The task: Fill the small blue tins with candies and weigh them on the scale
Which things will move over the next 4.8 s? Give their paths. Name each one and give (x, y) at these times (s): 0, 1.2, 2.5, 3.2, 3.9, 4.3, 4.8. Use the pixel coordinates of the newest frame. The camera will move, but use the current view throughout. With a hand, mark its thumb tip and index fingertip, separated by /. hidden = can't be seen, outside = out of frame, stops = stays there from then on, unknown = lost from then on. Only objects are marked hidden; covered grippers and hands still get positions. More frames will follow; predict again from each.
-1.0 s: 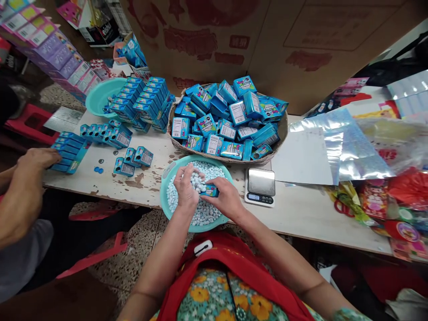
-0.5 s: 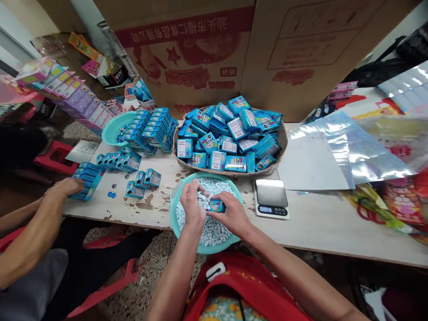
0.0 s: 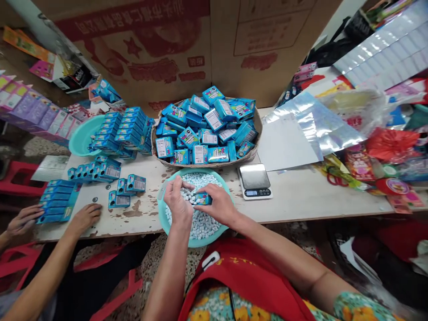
small blue candy tin: (202, 199) (212, 188) (203, 195) (203, 195) (234, 184) (258, 172) (257, 172)
small blue candy tin: (200, 154) (200, 154) (200, 154) (200, 154) (200, 154) (199, 153) (221, 165)
left hand: (179, 175)/(182, 182) (207, 187)/(206, 186) (177, 174)/(181, 183) (175, 171)/(184, 181) (194, 175)/(192, 177) (204, 149)/(193, 142) (224, 170)/(216, 159)
right hand: (195, 205)/(197, 191) (208, 194)/(211, 182) (195, 202)/(197, 189) (196, 200)/(198, 187) (232, 188)/(234, 177) (257, 172)/(263, 164) (229, 180)/(237, 158)

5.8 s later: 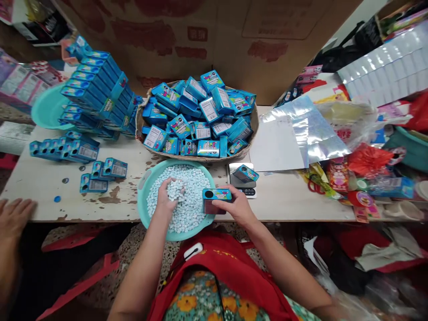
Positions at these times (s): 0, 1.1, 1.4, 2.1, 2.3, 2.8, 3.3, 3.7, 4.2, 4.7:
small blue candy tin: (217, 199) (184, 194) (186, 193) (184, 192) (186, 188) (199, 188) (190, 193) (182, 194) (183, 188) (184, 189)
handful of pale blue candies: (176, 190) (167, 189) (170, 189) (171, 188) (170, 189) (167, 191) (165, 193) (164, 189) (168, 184) (166, 183)
left hand: (173, 178)/(174, 181) (159, 171)/(164, 179) (159, 170)/(166, 179) (160, 168)/(170, 173) (153, 166)/(166, 170) (192, 178)/(190, 178) (162, 178)/(166, 183) (153, 174)/(157, 179) (161, 168)/(163, 173) (161, 165)/(161, 171)
right hand: (213, 202)/(217, 193) (178, 202)/(183, 189) (179, 200)/(184, 188) (177, 197)/(181, 185) (180, 196)/(184, 182) (196, 196)/(200, 183) (185, 199)/(189, 189) (176, 201)/(180, 188) (179, 197)/(183, 185) (178, 195)/(181, 183)

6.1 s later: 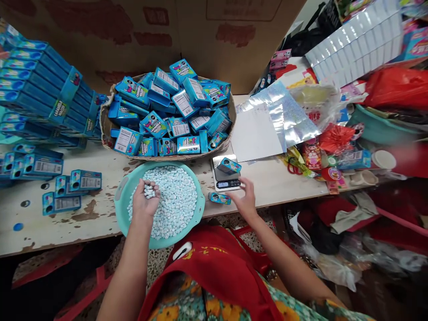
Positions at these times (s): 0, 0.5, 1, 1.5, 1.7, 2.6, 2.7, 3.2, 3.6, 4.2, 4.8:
small blue candy tin: (229, 166) (190, 184) (176, 191) (182, 197) (216, 182) (226, 167) stops
small blue candy tin: hidden hidden hidden hidden hidden (227, 173) (216, 197) (187, 227) (173, 206) (162, 202) (161, 197)
handful of pale blue candies: (149, 191) (148, 192) (148, 190) hidden hidden hidden hidden hidden (145, 209) (139, 204) (142, 202)
left hand: (146, 180)/(149, 184) (135, 171)/(146, 182) (130, 169)/(143, 182) (131, 179)/(138, 193) (152, 187)/(149, 191) (216, 176)/(212, 161) (175, 190)/(167, 182) (161, 191)/(155, 192) (139, 191)/(146, 194) (127, 185)/(136, 192) (129, 181)/(140, 192)
right hand: (226, 191)/(236, 177) (186, 192)/(187, 181) (170, 200)/(168, 189) (174, 211)/(176, 196) (210, 193)/(214, 181) (226, 187)/(228, 162) (209, 211)/(212, 189) (180, 231)/(190, 214) (168, 214)/(172, 202) (157, 211)/(158, 198) (155, 206)/(156, 194)

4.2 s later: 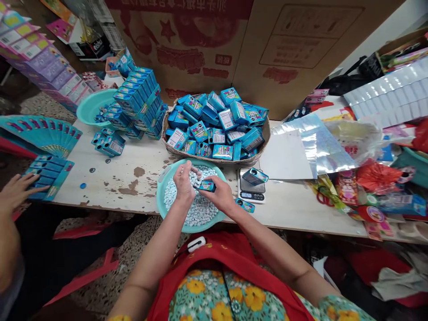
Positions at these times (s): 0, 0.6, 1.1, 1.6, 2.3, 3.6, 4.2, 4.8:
small blue candy tin: (205, 185) (205, 181) (206, 184) (206, 187) (224, 184) (206, 191) stops
handful of pale blue candies: (194, 179) (196, 178) (201, 175) (206, 176) hidden (196, 180) (198, 178) (197, 175)
left hand: (191, 162)/(192, 170) (193, 160)/(196, 171) (196, 156)/(200, 161) (200, 159)/(204, 162) (211, 180)/(209, 177) (190, 161)/(192, 169) (193, 160)/(195, 170) (196, 158)/(195, 167)
right hand: (200, 192)/(202, 182) (199, 187)/(202, 178) (205, 184)/(207, 176) (206, 185)/(207, 175) (220, 186)/(224, 176) (202, 191)/(205, 181) (203, 193)/(206, 182) (213, 194)/(217, 182)

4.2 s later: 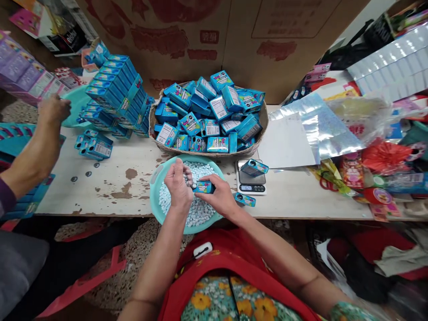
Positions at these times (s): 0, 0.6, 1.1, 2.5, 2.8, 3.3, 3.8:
small blue candy tin: (255, 168) (255, 168) (255, 168) (209, 182) (229, 175) (260, 167) (263, 167)
small blue candy tin: (203, 187) (205, 187) (273, 210) (287, 202) (287, 202) (287, 202) (284, 198)
left hand: (180, 160)/(184, 171) (183, 157)/(185, 167) (215, 168)/(212, 167) (193, 169)/(198, 173) (197, 167)/(197, 170) (204, 163)/(201, 162) (218, 163)/(216, 163)
right hand: (197, 194)/(199, 182) (206, 196)/(210, 181) (282, 211)/(285, 202) (209, 189)/(214, 179) (232, 182)/(236, 172) (261, 172)/(267, 163) (283, 201)/(284, 198)

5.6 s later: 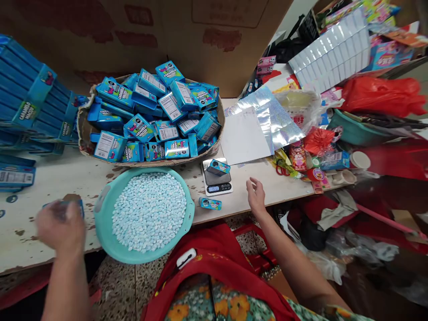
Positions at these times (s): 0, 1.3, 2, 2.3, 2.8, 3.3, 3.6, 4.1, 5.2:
small blue candy tin: (210, 204) (210, 204) (210, 204) (210, 204) (210, 204) (210, 204) (210, 204) (209, 205) (220, 167)
small blue candy tin: (219, 168) (175, 196) (220, 172) (222, 171) (222, 171) (222, 171) (214, 170) (48, 248) (90, 215)
left hand: (88, 201)/(79, 196) (140, 179)/(146, 190) (152, 188)/(151, 188) (158, 186)/(157, 187) (163, 185)/(163, 186) (159, 188)/(160, 188) (175, 192)/(167, 178) (65, 239)/(34, 252) (173, 186)/(175, 183)
right hand: (247, 182)/(249, 177) (170, 207)/(169, 192) (219, 175)/(223, 167) (234, 178)/(239, 169) (245, 197)/(248, 192) (236, 187)/(240, 180) (213, 177)/(216, 167) (208, 208)/(212, 187) (247, 187)/(246, 186)

